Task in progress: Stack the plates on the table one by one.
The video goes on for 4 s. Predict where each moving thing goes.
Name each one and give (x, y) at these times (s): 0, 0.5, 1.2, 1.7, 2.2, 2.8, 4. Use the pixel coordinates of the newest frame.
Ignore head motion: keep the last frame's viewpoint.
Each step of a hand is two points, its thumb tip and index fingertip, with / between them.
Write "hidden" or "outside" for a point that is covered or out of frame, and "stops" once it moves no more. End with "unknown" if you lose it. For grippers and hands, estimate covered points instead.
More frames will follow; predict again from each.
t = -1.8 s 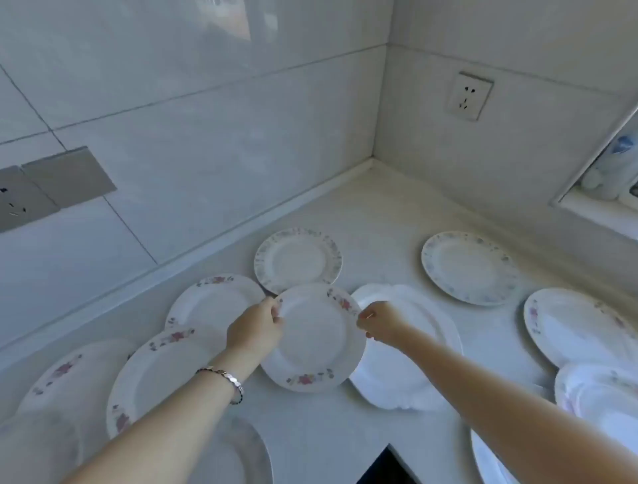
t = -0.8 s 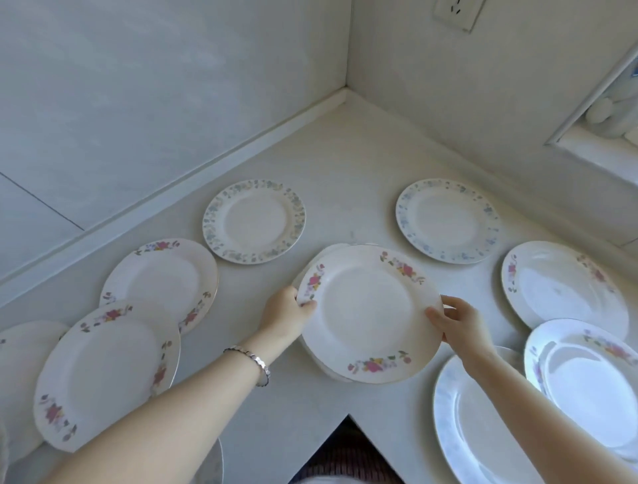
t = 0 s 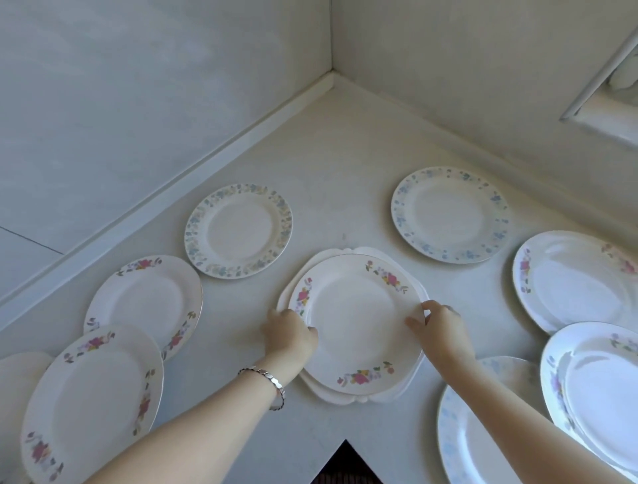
white plate with pink flowers: (356, 323) (358, 325) (338, 340) (338, 340) hidden hidden hidden
plate with blue floral rim: (451, 215) (451, 215) (449, 215) (400, 264) (341, 348) (338, 339) hidden
plate with grey-green leafy rim: (238, 231) (238, 231) (238, 231) (238, 231) (238, 231) (238, 231) (348, 337)
left hand: (303, 323)/(292, 320) (297, 317)/(277, 306) (284, 322)/(263, 310) (272, 298)/(265, 295) (273, 338)/(271, 351) (264, 317)/(259, 333) (293, 373)/(295, 359)
right hand: (410, 317)/(421, 306) (413, 306)/(432, 299) (461, 250)/(460, 255) (450, 303)/(446, 293) (407, 358)/(395, 349) (398, 343)/(400, 329) (397, 336)/(411, 318)

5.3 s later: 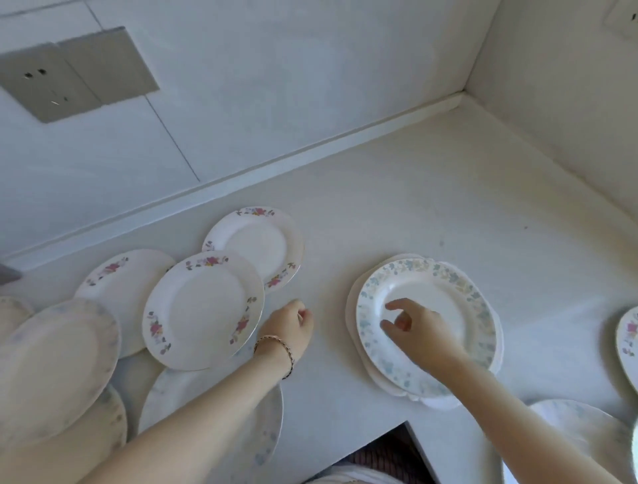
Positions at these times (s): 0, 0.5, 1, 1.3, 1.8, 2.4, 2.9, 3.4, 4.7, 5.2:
white plate with pink flowers: (203, 309) (202, 310) (311, 298) (430, 333) (428, 335) (426, 326) (426, 326) hidden hidden hidden
plate with blue floral rim: (211, 424) (211, 424) (211, 424) (211, 424) (211, 424) (211, 424) (228, 404) (412, 323) (427, 329) hidden
white plate with pink flowers: (253, 247) (253, 247) (253, 247) (253, 247) (253, 247) (253, 247) (253, 247) (253, 252) (316, 240) (435, 322)
left hand: (306, 308)/(304, 325) (160, 321)/(170, 330) (249, 290)/(240, 313) (368, 316)/(348, 331) (367, 316)/(356, 331) (283, 315)/(279, 330) (203, 327)/(210, 328) (243, 283)/(245, 280) (281, 273)/(285, 267) (377, 329)/(382, 326)
right hand: (381, 320)/(382, 303) (243, 322)/(242, 320) (367, 308)/(360, 307) (489, 351)/(492, 334) (480, 353)/(496, 338) (316, 369)/(320, 360) (281, 361)/(280, 372) (481, 321)/(472, 326) (474, 329)/(499, 317) (497, 319)/(511, 309)

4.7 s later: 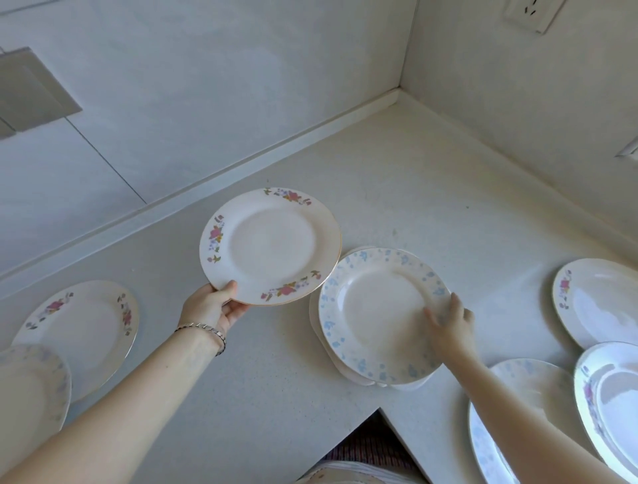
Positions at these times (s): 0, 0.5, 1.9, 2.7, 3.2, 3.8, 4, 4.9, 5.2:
white plate with pink flowers: (270, 245) (393, 307) (389, 313) (341, 321) (341, 321) (341, 321) (341, 321) (341, 321) hidden
plate with pale blue floral rim: (20, 409) (20, 409) (20, 409) (7, 423) (71, 387) (144, 333) (180, 322) (415, 310) (401, 315)
plate with blue floral rim: outside outside outside outside outside outside outside (239, 285) (244, 268)
left hand: (236, 283)/(238, 276) (337, 323)/(340, 319) (329, 290)/(316, 280) outside outside outside outside (144, 294)/(175, 320) (148, 271)/(173, 304)
right hand: (429, 308)/(451, 293) (445, 295)/(457, 283) (427, 307)/(450, 289) (30, 430)/(59, 433) (85, 387)/(84, 384) (166, 356)/(158, 358) (208, 350)/(199, 349) (473, 329)/(469, 329) (457, 334)/(450, 335)

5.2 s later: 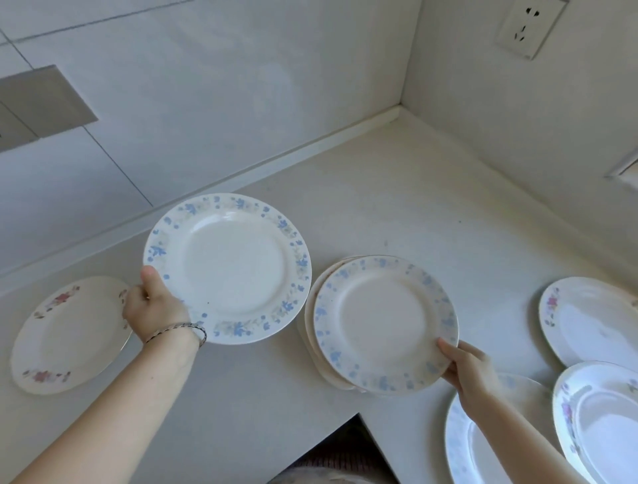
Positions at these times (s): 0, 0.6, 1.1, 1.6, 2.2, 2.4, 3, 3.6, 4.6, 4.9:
plate with pale blue floral rim: (386, 323) (369, 322) hidden hidden hidden hidden hidden hidden hidden hidden
plate with blue floral rim: (227, 268) (253, 272) (373, 325) (372, 324) (371, 315) (374, 315) (321, 331) stops
white plate with pink flowers: (73, 334) (73, 334) (73, 334) (73, 334) (73, 334) (73, 334) (73, 334) (72, 330) (359, 300) (405, 320)
plate with grey-green leafy rim: outside outside outside outside outside outside outside outside (173, 283) (264, 263)
left hand: (141, 267)/(161, 298) (174, 261)/(191, 290) (300, 292)/(301, 315) (310, 295)/(298, 315) (314, 287)/(304, 283) (310, 286)/(300, 282) (33, 405)/(38, 404) outside (161, 328)/(153, 326) (251, 306)/(248, 302)
right hand: (436, 344)/(429, 345) (414, 340)/(437, 343) (428, 320)/(431, 322) (423, 331)/(442, 320) (419, 310)/(431, 297) (415, 309)/(434, 305) (128, 348)/(134, 343) (86, 357)/(102, 348) (406, 334)/(405, 312) (455, 350)/(451, 329)

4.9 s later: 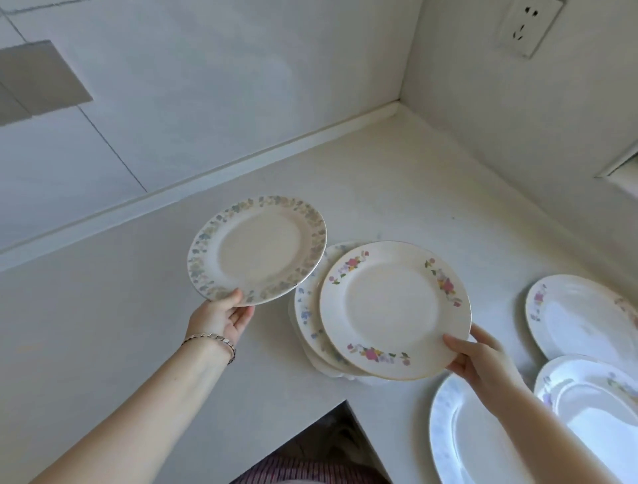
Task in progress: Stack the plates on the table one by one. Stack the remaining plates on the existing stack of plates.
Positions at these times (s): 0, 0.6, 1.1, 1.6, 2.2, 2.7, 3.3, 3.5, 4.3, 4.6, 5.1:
white plate with pink flowers: (395, 309) (379, 311) (364, 317) hidden hidden hidden hidden hidden hidden hidden hidden
plate with grey-green leafy rim: (257, 250) (296, 235) (310, 250) (370, 315) (364, 307) (361, 305) (355, 300) stops
white plate with pink flowers: (593, 419) (593, 419) (593, 419) (593, 419) (593, 419) (593, 419) (593, 419) (593, 419) (601, 445) (560, 395) (436, 327)
plate with pale blue floral rim: (478, 439) (478, 439) (478, 439) (478, 439) (478, 439) (478, 439) (478, 439) (478, 439) (478, 439) (478, 439) (508, 464)
left hand: (242, 291)/(240, 287) (264, 276)/(263, 266) (269, 290)/(271, 280) (314, 335)/(312, 337) (311, 319)/(295, 322) (296, 267)/(306, 259) (374, 262)/(390, 270) (464, 306)/(485, 320) (552, 380)/(549, 401) (503, 329)/(504, 370) (394, 271)/(386, 293)
right hand: (442, 340)/(439, 319) (423, 336)/(432, 325) (428, 300)/(437, 300) (422, 315)/(426, 310) (411, 314)/(429, 304) (434, 290)/(424, 277) (469, 344)/(459, 346) (621, 465)/(605, 451) outside outside (576, 465)/outside

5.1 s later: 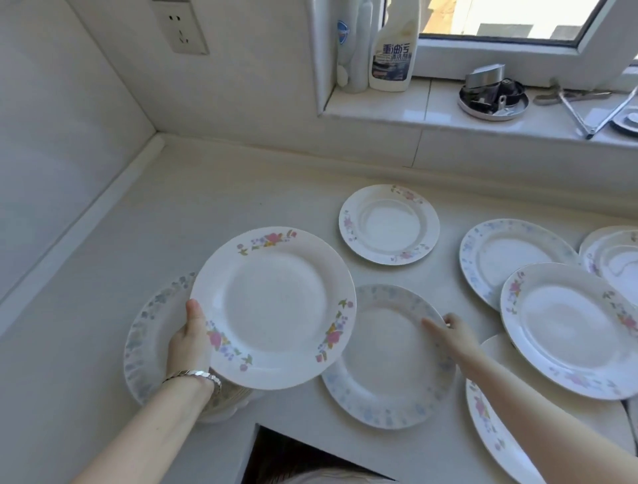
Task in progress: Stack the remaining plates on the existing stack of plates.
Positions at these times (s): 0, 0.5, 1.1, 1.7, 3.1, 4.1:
white plate with pink flowers: (273, 307) (200, 327) (198, 339) (205, 340) hidden hidden
plate with pale blue floral rim: (389, 356) (361, 266) (315, 251) (308, 258) (203, 340) hidden
left hand: (186, 299)/(210, 316) (109, 336)/(141, 350) (136, 344)/(140, 373) (139, 356)/(140, 354) (136, 337)/(115, 320) (385, 246)/(388, 242)
right hand: (421, 319)/(435, 331) (415, 252)/(424, 267) (360, 251)/(368, 257) (360, 251)/(365, 264) (272, 299)/(269, 306) (499, 335)/(488, 338)

